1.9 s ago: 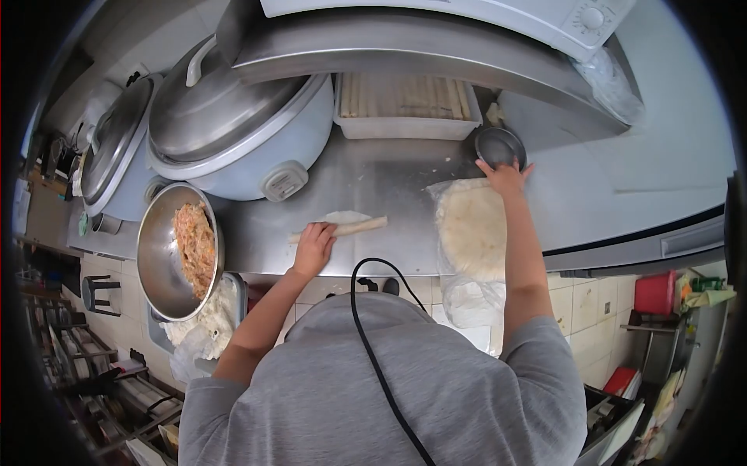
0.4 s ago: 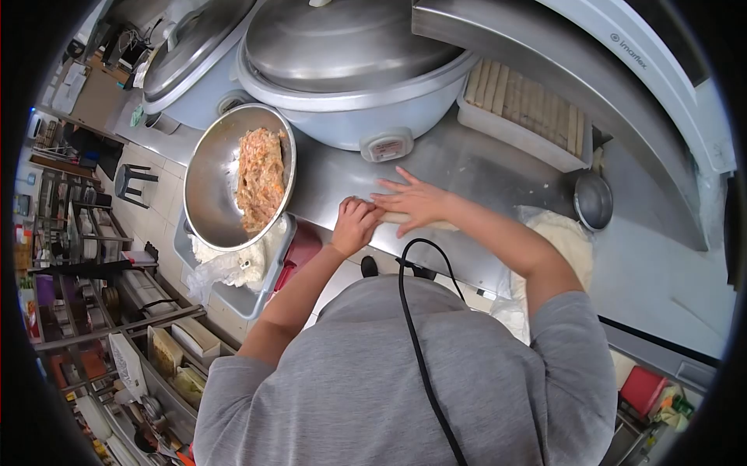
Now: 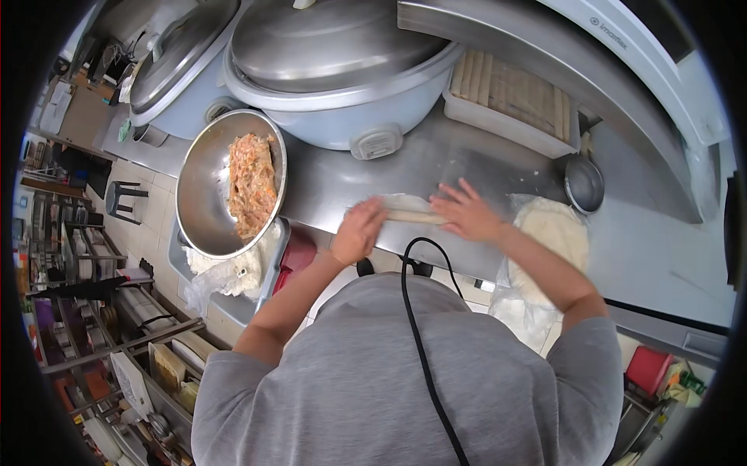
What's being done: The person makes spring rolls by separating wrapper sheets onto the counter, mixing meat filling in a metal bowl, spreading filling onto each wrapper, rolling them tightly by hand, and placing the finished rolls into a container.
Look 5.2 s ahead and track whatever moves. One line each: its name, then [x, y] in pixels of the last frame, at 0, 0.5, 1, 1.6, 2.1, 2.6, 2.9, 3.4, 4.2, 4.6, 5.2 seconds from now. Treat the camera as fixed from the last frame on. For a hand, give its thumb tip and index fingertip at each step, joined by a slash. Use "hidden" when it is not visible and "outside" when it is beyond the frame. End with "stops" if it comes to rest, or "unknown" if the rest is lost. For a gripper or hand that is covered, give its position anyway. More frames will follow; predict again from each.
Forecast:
spring roll: [400, 216] [404, 205] [403, 225] [443, 199] [428, 196] [423, 199] [389, 169] [397, 191] [381, 204] [400, 203] [430, 197]
left hand: [380, 228]/[386, 212] [396, 226]/[404, 206] [399, 234]/[404, 223] [453, 210]/[453, 200] [443, 199]/[448, 203] [450, 203]/[450, 208] [275, 102]/[309, 151] [433, 195]/[427, 145] [408, 195]/[408, 204] [429, 197]/[423, 207] [384, 174]/[381, 169]
right hand: [444, 235]/[433, 212] [429, 222]/[423, 210] [431, 233]/[425, 220] [446, 209]/[447, 189] [424, 221]/[437, 199] [408, 250]/[432, 205] [445, 208]/[448, 159] [392, 197]/[385, 180] [380, 252]/[386, 199] [391, 247]/[408, 202] [436, 223]/[435, 202]

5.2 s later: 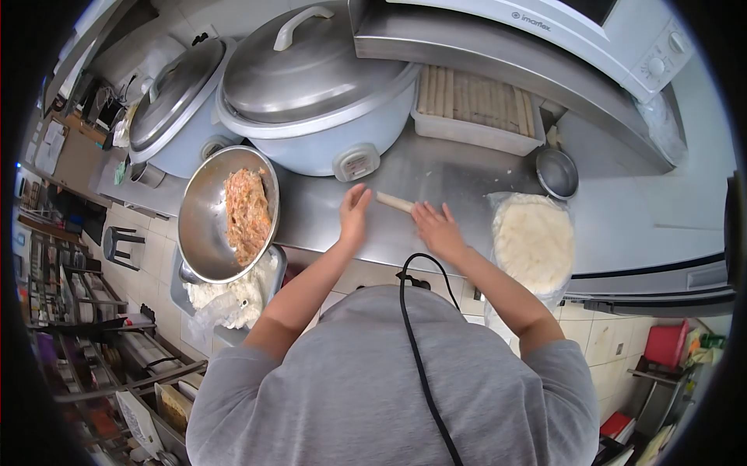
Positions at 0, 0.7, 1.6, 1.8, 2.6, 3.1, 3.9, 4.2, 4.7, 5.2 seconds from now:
spring roll: [411, 207] [461, 160] hidden hidden hidden hidden hidden hidden hidden hidden
round spring roll wrapper: hidden hidden hidden [532, 241] [542, 209] [443, 182] [404, 213] [404, 205] stops
left hand: [366, 190]/[363, 187] [357, 218]/[351, 207] [356, 221]/[353, 215] [362, 216]/[360, 210] [449, 211]/[448, 186] [415, 156]/[425, 146] [325, 237]/[336, 218] [212, 262]/[206, 250] [205, 271]/[199, 254] [205, 270]/[200, 254]
right hand: [420, 231]/[416, 212] [458, 141]/[450, 143] [521, 148]/[526, 138] [520, 230]/[524, 225] [562, 202]/[564, 207] [488, 174]/[485, 152] [408, 200]/[392, 192] [263, 226]/[255, 225] [251, 241]/[248, 245] [252, 236]/[249, 243]

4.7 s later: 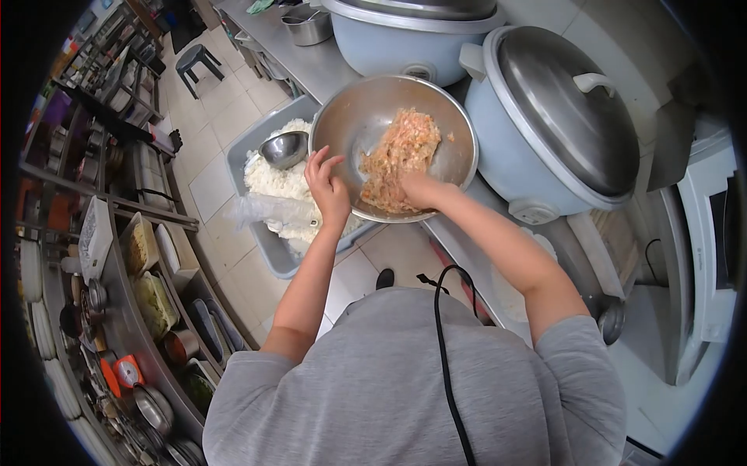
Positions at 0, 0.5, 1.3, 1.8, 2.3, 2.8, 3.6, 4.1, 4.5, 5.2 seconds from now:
left hand: [332, 181]/[341, 159] [334, 181]/[344, 161] [334, 178]/[345, 162] [334, 178]/[345, 162] [334, 177]/[345, 161] [335, 177]/[346, 163] [470, 214]/[482, 208] [520, 281]/[525, 276] [519, 283]/[536, 269] [520, 275]/[526, 270]
right hand: [408, 195]/[398, 195] [416, 193]/[403, 194] [410, 216]/[411, 196] [390, 214]/[386, 199] [391, 204]/[393, 201] [400, 215]/[397, 204] [526, 264]/[526, 264] [523, 287]/[526, 280] [515, 284]/[524, 268] [518, 281]/[522, 274]

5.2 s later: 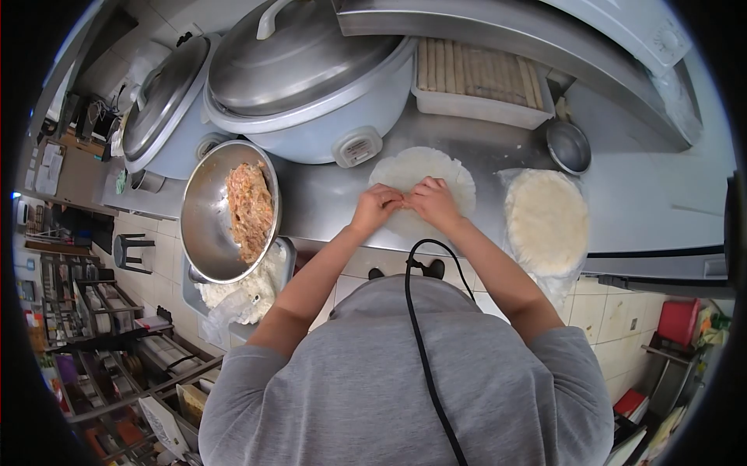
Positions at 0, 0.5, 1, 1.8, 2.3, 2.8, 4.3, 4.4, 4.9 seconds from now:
portion of meat filling: [405, 202] [393, 201] [393, 198] [384, 199] [399, 199] [416, 199] [425, 198] stops
left hand: [399, 205]/[400, 197] [389, 211]/[390, 195] [386, 202]/[387, 194] [378, 201]/[378, 194] [399, 201]/[396, 195] [411, 200]/[410, 193] [441, 199]/[441, 192] [441, 199]/[440, 192] [451, 200]/[450, 192]
right hand: [411, 208]/[408, 200] [401, 211]/[398, 197] [398, 201]/[398, 193] [387, 206]/[387, 192] [399, 208]/[403, 196] [415, 199]/[417, 188] [444, 206]/[444, 195] [445, 204]/[445, 194] [459, 204]/[461, 193]

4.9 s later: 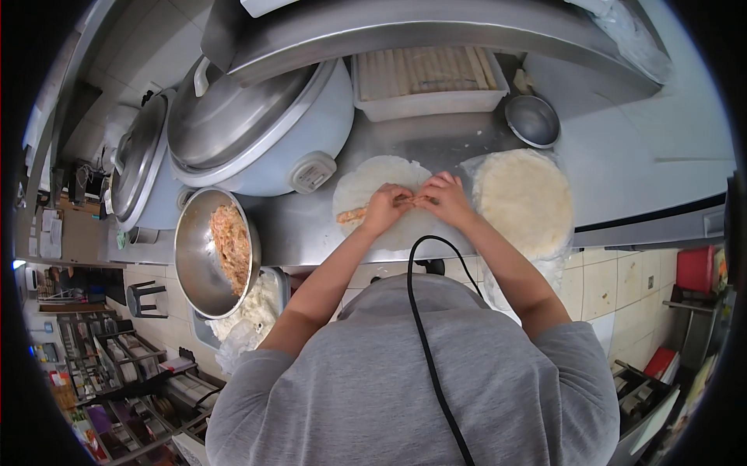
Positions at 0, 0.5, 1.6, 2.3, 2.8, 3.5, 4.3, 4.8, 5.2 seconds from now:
round spring roll wrapper: [386, 203] [386, 203] [386, 203] [386, 203] [386, 203] [386, 202] [380, 189] [383, 193] [388, 192]
left hand: [412, 204]/[409, 196] [420, 202]/[418, 194] [430, 198]/[428, 195] [212, 238]/[214, 235] [394, 213]/[385, 181] [349, 217]/[346, 200] [372, 211]/[370, 203] [360, 197]/[355, 190] [375, 182]/[367, 178]
right hand: [421, 206]/[421, 195] [425, 211]/[424, 195] [440, 196]/[436, 192] [424, 202]/[426, 197] [424, 202]/[420, 190] [419, 233]/[415, 230] [406, 190]/[403, 177] [381, 214]/[379, 203] [363, 221]/[361, 209]

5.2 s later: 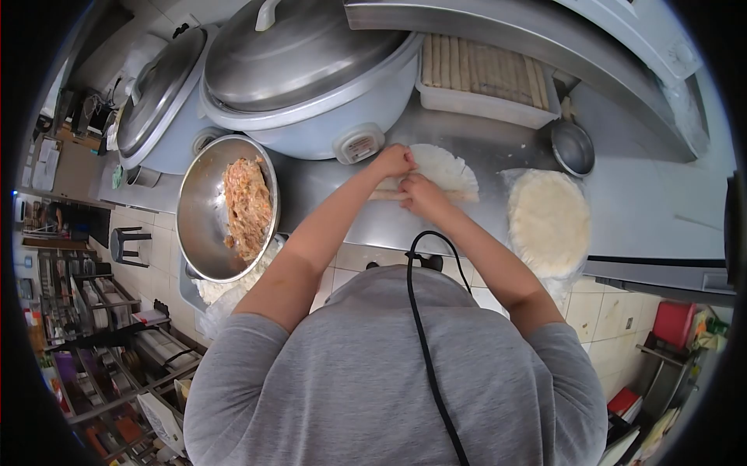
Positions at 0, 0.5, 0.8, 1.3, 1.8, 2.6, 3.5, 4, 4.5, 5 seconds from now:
left hand: [415, 168]/[408, 163] [417, 169]/[411, 160] [417, 170]/[410, 159] [437, 172]/[429, 159] [448, 175]/[437, 161] [387, 206]/[397, 178] [407, 199]/[407, 191] [409, 209]/[415, 197] [397, 196]/[403, 177] [416, 199]/[421, 174]
right hand: [402, 205]/[402, 193] [392, 212]/[389, 192] [423, 208]/[425, 196] [441, 207]/[444, 195] [463, 213]/[466, 202] [435, 211]/[442, 199] [434, 203]/[434, 194] [434, 209]/[430, 200] [449, 202]/[446, 184] [451, 192]/[443, 176]

